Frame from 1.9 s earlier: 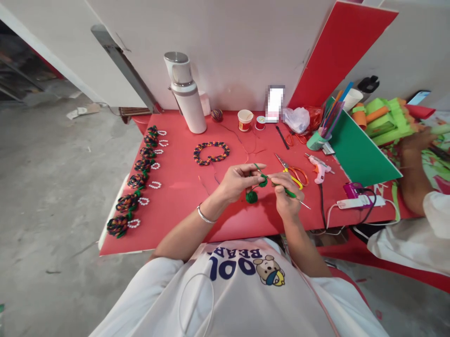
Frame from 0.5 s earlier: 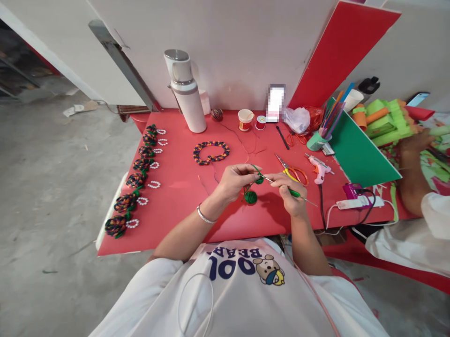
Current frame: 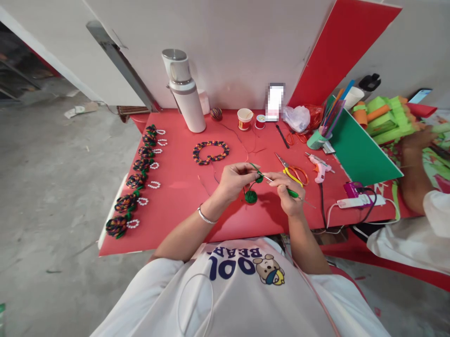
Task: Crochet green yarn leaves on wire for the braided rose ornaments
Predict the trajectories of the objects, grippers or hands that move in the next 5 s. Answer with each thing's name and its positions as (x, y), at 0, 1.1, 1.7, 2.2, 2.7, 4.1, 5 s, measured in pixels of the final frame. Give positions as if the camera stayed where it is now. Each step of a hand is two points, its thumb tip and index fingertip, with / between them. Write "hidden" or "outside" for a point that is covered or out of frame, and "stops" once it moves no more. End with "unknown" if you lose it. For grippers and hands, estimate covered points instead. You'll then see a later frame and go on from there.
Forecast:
green-handled crochet hook: (290, 192) (277, 194) (275, 189) (270, 186) (285, 188) (287, 189) (293, 189)
left hand: (264, 174)/(259, 170) (252, 173)/(257, 172) (254, 172)/(255, 167) (258, 174)/(256, 160) (253, 180)/(257, 166) (266, 182)/(264, 164) (262, 182)/(264, 170)
right hand: (279, 186)/(269, 187) (266, 184)/(257, 184) (264, 182)/(256, 179) (257, 186)/(254, 180) (267, 186)/(261, 182) (278, 184)/(272, 179) (285, 186)/(275, 184)

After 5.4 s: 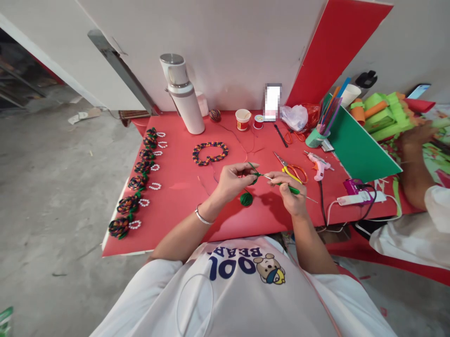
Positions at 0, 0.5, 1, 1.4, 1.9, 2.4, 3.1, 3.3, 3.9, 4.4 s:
green-handled crochet hook: (292, 189) (293, 191) (290, 192) (290, 192) (285, 194) (282, 195) (270, 196) (271, 196) (288, 194) (295, 192)
left hand: (259, 178)/(260, 167) (262, 178)/(261, 168) (260, 177)/(260, 167) (258, 177)/(260, 168) (255, 176)/(258, 174) (262, 177)/(261, 167) (262, 175)/(259, 161) (260, 180)/(262, 166) (254, 185)/(261, 172) (256, 188)/(265, 177)
right hand: (281, 185)/(271, 184) (283, 186)/(272, 184) (279, 189)/(269, 185) (279, 188)/(269, 185) (273, 188)/(265, 185) (271, 191)/(262, 185) (260, 189)/(255, 181) (259, 192)/(255, 184) (270, 194)/(264, 186) (279, 193)/(271, 188)

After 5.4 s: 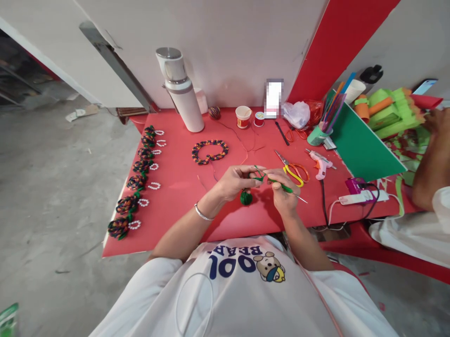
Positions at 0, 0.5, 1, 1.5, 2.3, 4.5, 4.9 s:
green-handled crochet hook: (284, 187) (288, 183) (279, 179) (279, 178) (266, 177) stops
green crocheted leaf: (257, 180) (255, 179) (255, 181) (252, 182) (230, 176) (215, 180) (216, 181)
yellow and red scissors: (291, 169) (291, 169) (291, 169) (291, 169) (291, 169) hidden (244, 206)
left hand: (264, 185)/(267, 171) (263, 186)/(262, 175) (263, 187)/(260, 186) (259, 187)/(256, 187) (230, 177)/(234, 175) (223, 170)/(224, 173) (217, 172)/(221, 174)
right hand: (273, 184)/(267, 177) (275, 178)/(271, 170) (271, 172)/(264, 168) (270, 171)/(267, 166) (256, 178)/(266, 167) unknown

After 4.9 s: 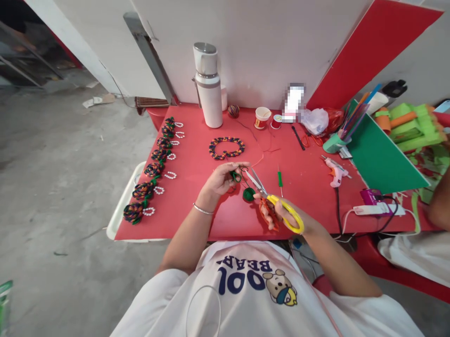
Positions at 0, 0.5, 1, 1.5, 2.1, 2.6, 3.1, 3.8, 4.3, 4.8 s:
green crocheted leaf: (236, 176) (239, 181) (243, 186) (246, 179) (235, 172) (227, 167) (229, 168) (249, 167) (239, 168) (240, 168)
green yarn ball: (249, 195) (249, 195) (249, 195) (249, 195) (249, 195) (261, 175) (281, 137) stops
yellow and red scissors: (270, 201) (267, 197) (266, 195) (268, 195) (296, 172) stops
left hand: (238, 167)/(241, 170) (244, 172)/(240, 178) (249, 179)/(245, 186) (248, 181)/(240, 189) (233, 156)/(245, 162) (221, 153)/(233, 153) (222, 152)/(236, 155) (251, 167)/(246, 165) (243, 161)/(239, 166) (245, 161)/(241, 164)
right hand: (276, 202)/(254, 198) (268, 192)/(251, 193) (272, 186)/(249, 192) (275, 185)/(253, 193) (295, 171)/(297, 168) (256, 176)/(255, 169) (243, 174)/(236, 171) (248, 165)/(248, 165) (239, 172)/(243, 166) (251, 165)/(250, 158)

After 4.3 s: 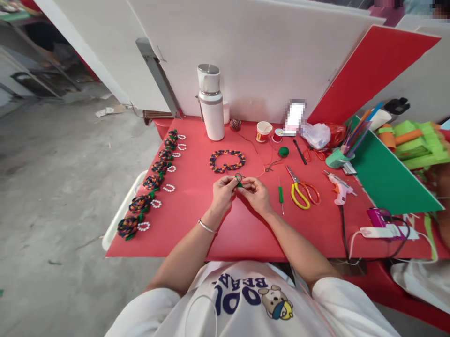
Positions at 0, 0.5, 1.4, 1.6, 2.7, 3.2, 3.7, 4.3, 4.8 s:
green crocheted leaf: (238, 183) (240, 184) (239, 185) (240, 187) (240, 190) (240, 189) (241, 194) (242, 199) (247, 191)
left hand: (243, 177)/(239, 181) (245, 178)/(241, 179) (244, 181)/(238, 180) (246, 183)/(241, 183) (247, 183)/(243, 186) (247, 181)/(241, 186) (251, 185)/(247, 189) (254, 192)/(251, 190) (254, 191)/(251, 189)
right hand: (239, 188)/(243, 181) (251, 180)/(251, 173) (249, 181)/(246, 186) (251, 180)/(248, 183) (248, 183)/(249, 181) (250, 182)/(247, 179) (252, 179)/(253, 175) (275, 168)/(276, 165) (267, 173)/(264, 169)

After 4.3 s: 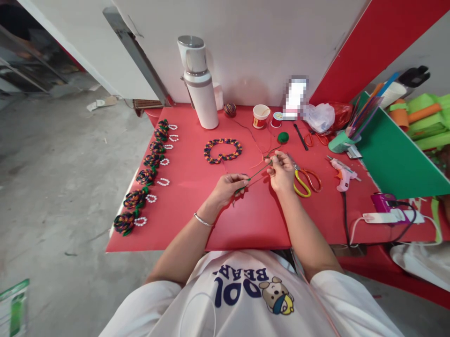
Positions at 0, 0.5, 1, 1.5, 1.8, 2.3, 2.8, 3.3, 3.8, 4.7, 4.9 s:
green crocheted leaf: (239, 190) (243, 181) (243, 183) (242, 187) (242, 186) (244, 177) (252, 174) (247, 176) (258, 174) (238, 182) (247, 180)
left hand: (251, 182)/(248, 180) (250, 181)/(248, 179) (250, 180)/(246, 182) (251, 179)/(248, 179) (252, 178)/(249, 180) (248, 175)/(245, 178) (238, 164)/(245, 179) (250, 176)/(246, 179) (251, 175)/(246, 180) (246, 176)/(240, 179) (252, 182)/(248, 180)
right hand: (273, 155)/(274, 152) (264, 162)/(261, 157) (250, 171)/(248, 174) (251, 171)/(248, 175) (252, 169)/(251, 173) (263, 162)/(257, 161) (253, 167)/(253, 173) (253, 168)/(248, 177) (250, 172)/(249, 177) (262, 161)/(258, 167) (268, 158)/(263, 161)

